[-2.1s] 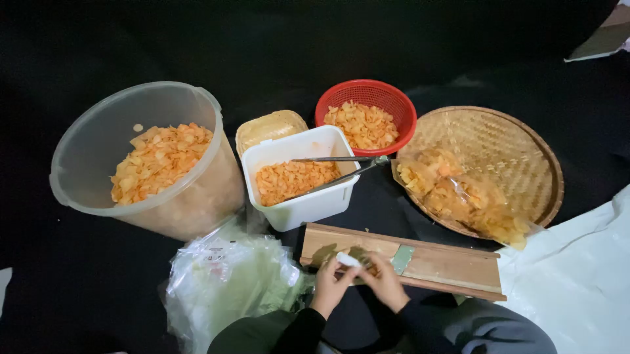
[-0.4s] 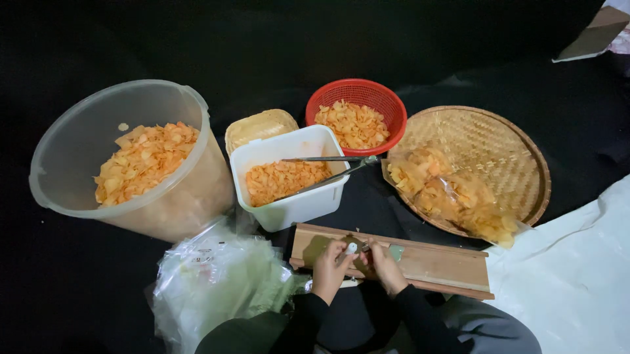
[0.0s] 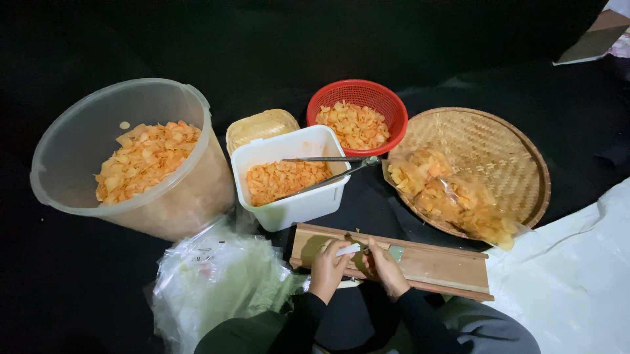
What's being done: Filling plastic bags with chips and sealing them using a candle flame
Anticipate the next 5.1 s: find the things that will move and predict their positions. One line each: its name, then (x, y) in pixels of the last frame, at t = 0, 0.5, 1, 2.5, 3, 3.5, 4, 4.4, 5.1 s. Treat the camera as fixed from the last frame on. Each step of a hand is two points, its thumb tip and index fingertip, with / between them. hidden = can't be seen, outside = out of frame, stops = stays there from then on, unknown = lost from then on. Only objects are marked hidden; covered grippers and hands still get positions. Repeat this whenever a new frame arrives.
left hand: (349, 254)/(350, 246) (346, 254)/(342, 247) (345, 256)/(340, 248) (344, 258)/(340, 251) (345, 258)/(342, 250) (349, 249)/(335, 242) (345, 255)/(341, 249) stops

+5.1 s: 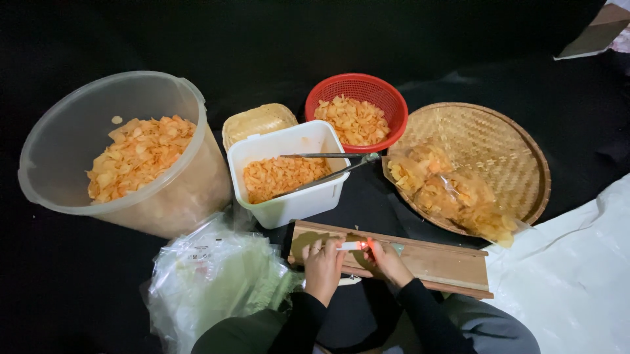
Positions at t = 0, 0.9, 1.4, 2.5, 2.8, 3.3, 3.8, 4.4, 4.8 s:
short white candle: (348, 246) (338, 233) (339, 233) (341, 235) (341, 236) (342, 240) (344, 248) stops
amber lighter: (368, 253) (361, 253) (361, 253) (361, 256) (363, 254) (381, 250) (379, 253) (389, 251) (386, 240)
left hand: (344, 250)/(340, 247) (338, 235)/(326, 238) (338, 235)/(326, 237) (339, 234)/(328, 237) (341, 236)/(328, 237) (348, 244)/(331, 240) (346, 254)/(336, 246) (317, 259)/(295, 242) (313, 259)/(289, 246)
right hand: (370, 237)/(366, 257) (361, 237)/(357, 254) (361, 237)/(358, 256) (359, 238)/(358, 261) (363, 236)/(361, 258) (379, 230)/(371, 247) (378, 238)/(370, 248) (383, 256)/(389, 253) (386, 243)/(391, 238)

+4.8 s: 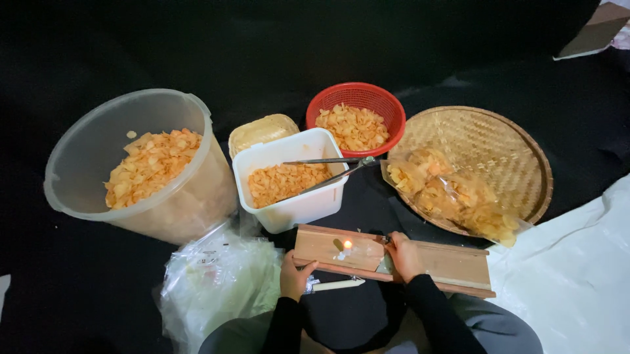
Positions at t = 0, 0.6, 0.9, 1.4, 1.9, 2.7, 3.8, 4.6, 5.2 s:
amber lighter: (386, 241) (386, 228) (386, 227) (394, 233) (353, 280) (352, 279) (352, 279) (352, 279) hidden
small clear bag of chips: (406, 177) (406, 177) (406, 177) (406, 177) (406, 177) (406, 177) (403, 186) (413, 206) (367, 283)
left hand: (315, 261)/(293, 250) (315, 251)/(295, 241) (315, 251)/(296, 240) (315, 251)/(295, 241) (310, 248)/(294, 240) (309, 250)/(297, 242) (308, 250)/(296, 243) (294, 254)/(284, 248) (343, 293)/(340, 263)
right hand: (387, 244)/(392, 239) (388, 233)/(395, 233) (386, 231)/(396, 232) (391, 239)/(397, 235) (358, 286)/(355, 282) (375, 244)/(374, 245) (400, 214)/(416, 203) (452, 184)/(449, 190) (389, 253)/(387, 256)

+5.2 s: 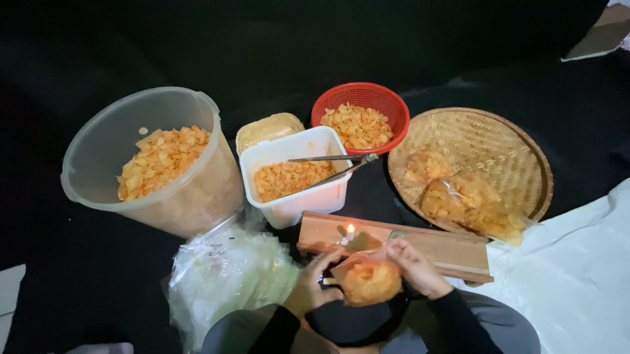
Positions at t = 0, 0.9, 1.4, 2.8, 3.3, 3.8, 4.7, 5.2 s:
small clear bag of chips: (369, 278) (342, 286) (345, 285) (346, 285) (344, 290) (345, 286) stops
left hand: (345, 286)/(343, 257) (325, 270)/(325, 271) (324, 273)/(318, 277) (341, 271)/(340, 264) (341, 275)/(342, 277) (337, 280)/(338, 276) (322, 270)/(316, 272) (347, 274)/(344, 267)
right hand: (391, 249)/(390, 252) (366, 271)/(367, 269) (369, 271)/(374, 272) (376, 268)/(371, 271) (349, 278)/(350, 273) (360, 278)/(358, 273) (375, 265)/(371, 267) (377, 267)/(370, 270)

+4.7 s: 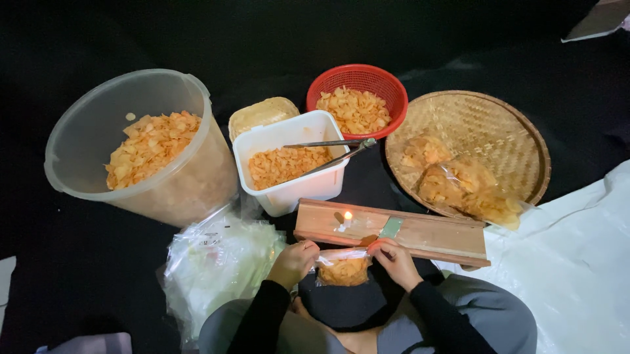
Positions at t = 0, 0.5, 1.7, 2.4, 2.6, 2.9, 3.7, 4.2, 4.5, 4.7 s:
left hand: (319, 256)/(313, 257) (345, 258)/(341, 252) (329, 267)/(324, 266) (334, 272)/(332, 258) (345, 261)/(338, 263) (344, 259)/(338, 259) (341, 258)/(334, 260) (325, 252)/(316, 256) (321, 268)/(311, 268) (324, 267)/(317, 266)
right hand: (373, 250)/(368, 252) (374, 251)/(367, 254) (361, 265)/(363, 266) (367, 261)/(368, 262) (368, 257)/(368, 261) (365, 260)/(365, 256) (372, 254)/(364, 249) (359, 260)/(360, 258) (361, 268)/(362, 267) (359, 262)/(361, 262)

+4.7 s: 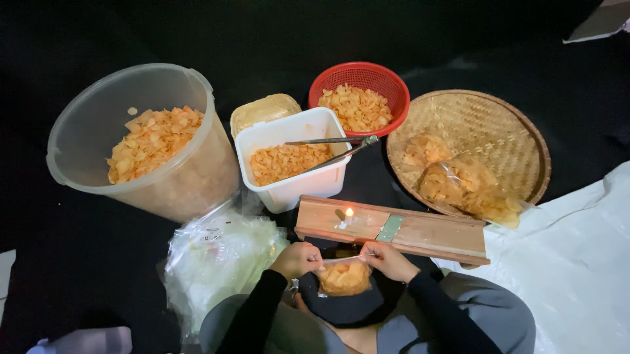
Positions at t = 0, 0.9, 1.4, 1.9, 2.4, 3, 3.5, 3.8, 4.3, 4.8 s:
left hand: (324, 264)/(318, 264) (336, 270)/(332, 249) (341, 257)/(336, 256) (340, 259)/(334, 256) (323, 262)/(316, 257) (315, 262)/(316, 257) (344, 257)/(342, 258) (345, 259)/(340, 257) (311, 234)/(314, 234) (327, 246)/(330, 241)

